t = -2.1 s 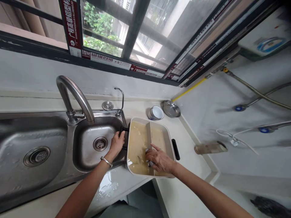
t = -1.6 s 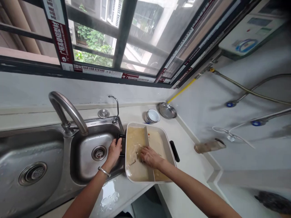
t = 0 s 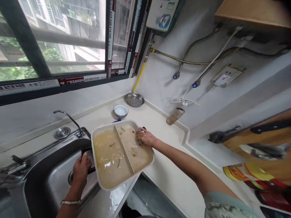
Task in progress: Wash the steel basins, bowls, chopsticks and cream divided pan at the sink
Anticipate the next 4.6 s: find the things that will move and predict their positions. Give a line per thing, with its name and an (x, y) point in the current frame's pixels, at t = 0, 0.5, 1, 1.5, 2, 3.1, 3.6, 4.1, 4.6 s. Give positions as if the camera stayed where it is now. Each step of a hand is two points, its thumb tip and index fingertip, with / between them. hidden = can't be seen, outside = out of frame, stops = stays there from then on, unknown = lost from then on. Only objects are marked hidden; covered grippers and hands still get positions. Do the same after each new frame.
grey scouring cloth: hidden (151, 160) (152, 161) (136, 166) (148, 167) (135, 180) (137, 151) (134, 171) (135, 174)

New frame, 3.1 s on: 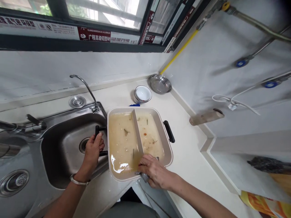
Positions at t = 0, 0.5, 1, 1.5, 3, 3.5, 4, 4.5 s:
grey scouring cloth: (145, 174) (150, 142) (149, 169) (148, 170) (160, 165) (171, 160) (170, 161) (169, 141)
right hand: (149, 178)/(139, 175) (155, 144)/(152, 141) (145, 173)/(143, 172) (141, 174)/(141, 171) (155, 171)/(156, 170) (168, 165)/(169, 165) (168, 163)/(170, 165) (167, 143)/(169, 144)

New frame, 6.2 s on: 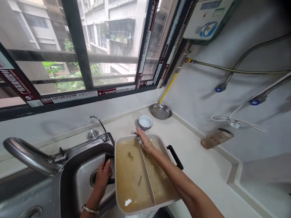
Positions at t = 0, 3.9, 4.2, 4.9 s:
grey scouring cloth: (139, 137) (133, 165) (132, 167) (131, 165)
round steel sink strainer: (95, 179) (96, 178) (90, 169) (72, 144)
left hand: (112, 159)/(111, 163) (99, 181)/(102, 181) unknown
right hand: (141, 143)/(133, 135) (137, 165)/(131, 164) stops

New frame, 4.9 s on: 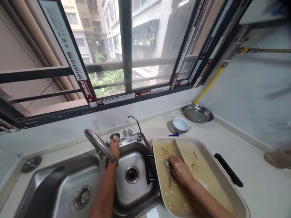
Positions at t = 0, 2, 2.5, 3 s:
cream divided pan with black handles: (193, 179) hidden (191, 173) hidden
grey scouring cloth: (169, 166) (165, 145) (201, 170) (220, 177)
right hand: (175, 167)/(168, 165) (168, 148)/(165, 144) (211, 172)/(204, 164) (227, 177)/(224, 171)

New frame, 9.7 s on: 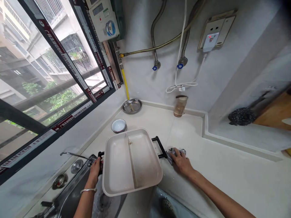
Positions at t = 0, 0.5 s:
grey scouring cloth: (174, 155) (153, 139)
right hand: (175, 160)/(169, 153) (156, 139)/(150, 136)

